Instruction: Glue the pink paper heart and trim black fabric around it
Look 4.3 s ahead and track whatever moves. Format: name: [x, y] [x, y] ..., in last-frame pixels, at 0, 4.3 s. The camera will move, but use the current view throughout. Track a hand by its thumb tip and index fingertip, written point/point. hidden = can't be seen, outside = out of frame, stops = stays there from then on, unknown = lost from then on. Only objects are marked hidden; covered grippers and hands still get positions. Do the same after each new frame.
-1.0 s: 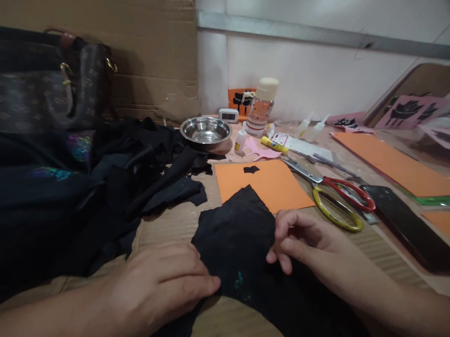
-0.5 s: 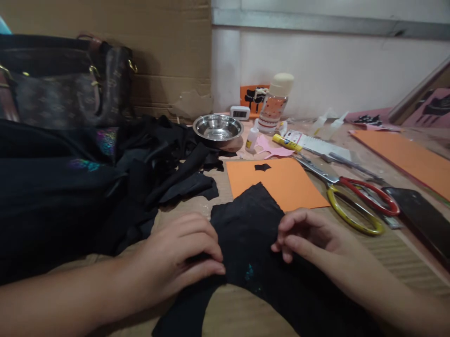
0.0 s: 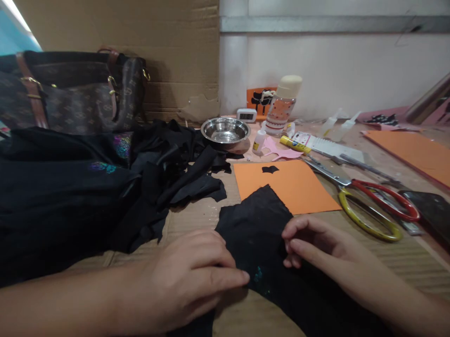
black fabric piece with teal glitter: [259, 245] [276, 259]
left hand: [227, 279]/[250, 284] outside
right hand: [283, 240]/[284, 241] outside

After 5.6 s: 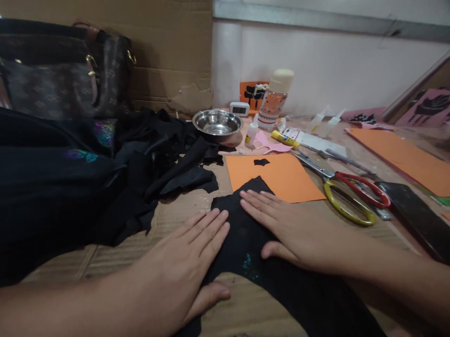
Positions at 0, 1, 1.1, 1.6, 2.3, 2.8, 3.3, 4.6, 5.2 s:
black fabric piece with teal glitter: [247, 240] [249, 238] [249, 238] [251, 238] [253, 237] [251, 238] [253, 244] [253, 272] [249, 276]
left hand: [226, 289]/[230, 229] [222, 295]/[241, 228] [222, 295]/[243, 229] [213, 288]/[240, 230] [221, 311]/[247, 246] [220, 302]/[238, 238] [204, 309]/[251, 274] [225, 313]/[234, 302] outside
right hand: [256, 254]/[239, 203] [256, 255]/[238, 204] [257, 244]/[242, 197] [255, 266]/[237, 207] [256, 221]/[246, 187] [257, 222]/[247, 187] [252, 265]/[229, 214] [274, 273]/[268, 273] [261, 258]/[255, 268]

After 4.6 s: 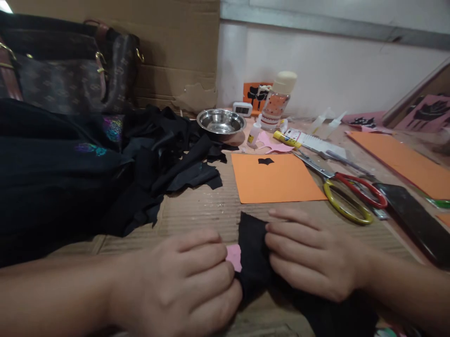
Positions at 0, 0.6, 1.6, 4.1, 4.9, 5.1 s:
black fabric piece with teal glitter: [257, 262] [252, 267] [252, 236] [241, 234] [258, 209] [239, 238]
left hand: [232, 296]/[239, 289] [213, 334]/[236, 324] [220, 224]/[232, 192] [229, 264]/[231, 208] [224, 261]/[235, 207] [228, 262]/[231, 208]
right hand: [277, 264]/[270, 265] [264, 251]/[257, 261] [269, 222]/[252, 197] [272, 283]/[247, 243] [248, 282]/[222, 246] [250, 281]/[232, 221]

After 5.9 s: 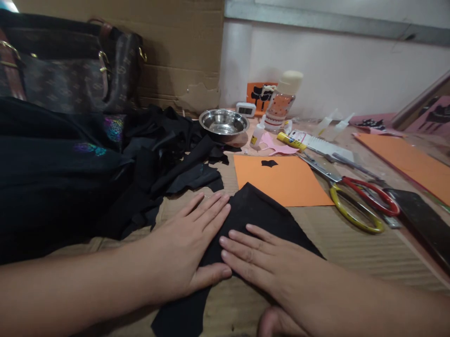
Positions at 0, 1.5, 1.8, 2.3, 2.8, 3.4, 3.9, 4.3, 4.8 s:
black fabric piece with teal glitter: [255, 217] [255, 212] [255, 213] [238, 249] [238, 253] [238, 249] [241, 248] [232, 259] [232, 257]
right hand: [250, 336]/[223, 250] [254, 333]/[225, 244] [254, 327]/[227, 239] [249, 307]/[228, 235] [249, 320]/[226, 242] [248, 312]/[227, 238] [247, 294]/[228, 234] [248, 301]/[226, 237] [250, 312]/[226, 242]

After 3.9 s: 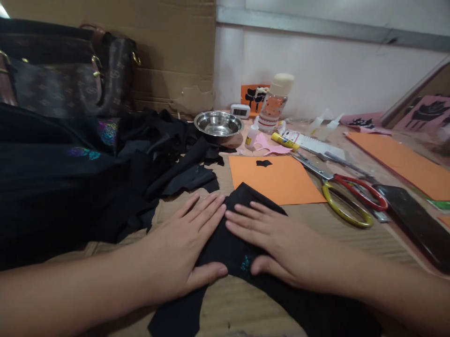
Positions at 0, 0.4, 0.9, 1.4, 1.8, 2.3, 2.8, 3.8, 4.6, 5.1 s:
black fabric piece with teal glitter: [238, 247] [228, 259] [229, 257] [235, 250] [251, 213] [251, 212] [234, 257] [235, 253] [251, 218] [243, 245]
left hand: [228, 271]/[226, 213] [228, 272]/[226, 213] [229, 271]/[225, 214] [228, 270]/[225, 213] [228, 271]/[226, 213] [228, 271]/[228, 211] [227, 272]/[225, 212] [227, 271]/[226, 211] [230, 277]/[227, 212] [228, 294]/[234, 218]
right hand: [244, 293]/[224, 234] [244, 299]/[223, 238] [246, 310]/[222, 242] [245, 302]/[221, 240] [246, 311]/[219, 246] [246, 310]/[220, 243] [249, 315]/[223, 237] [263, 328]/[233, 242] [254, 327]/[221, 248] [248, 260]/[229, 217]

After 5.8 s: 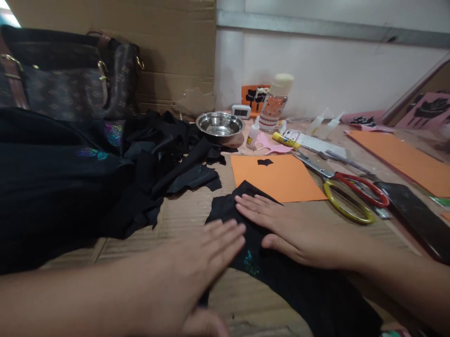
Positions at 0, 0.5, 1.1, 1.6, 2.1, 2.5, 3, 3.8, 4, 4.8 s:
black fabric piece with teal glitter: [253, 240] [249, 238] [249, 237] [249, 239] [238, 234] [250, 235] [248, 238] [248, 237] [249, 238] [232, 255]
left hand: outside/[243, 239] [227, 280]/[222, 204] [227, 286]/[224, 204] [226, 284]/[224, 204] [226, 284]/[224, 205] [225, 282]/[225, 205] [230, 297]/[235, 202] [228, 323]/[277, 287] [229, 326]/[242, 225] [226, 318]/[223, 215]
right hand: [256, 244]/[236, 209] [254, 251]/[238, 207] [254, 247]/[242, 202] [258, 266]/[240, 213] [293, 308]/[242, 258] [339, 279]/[264, 279] [257, 249]/[241, 207] [258, 244]/[240, 210] [257, 246]/[239, 209] [252, 315]/[226, 240]

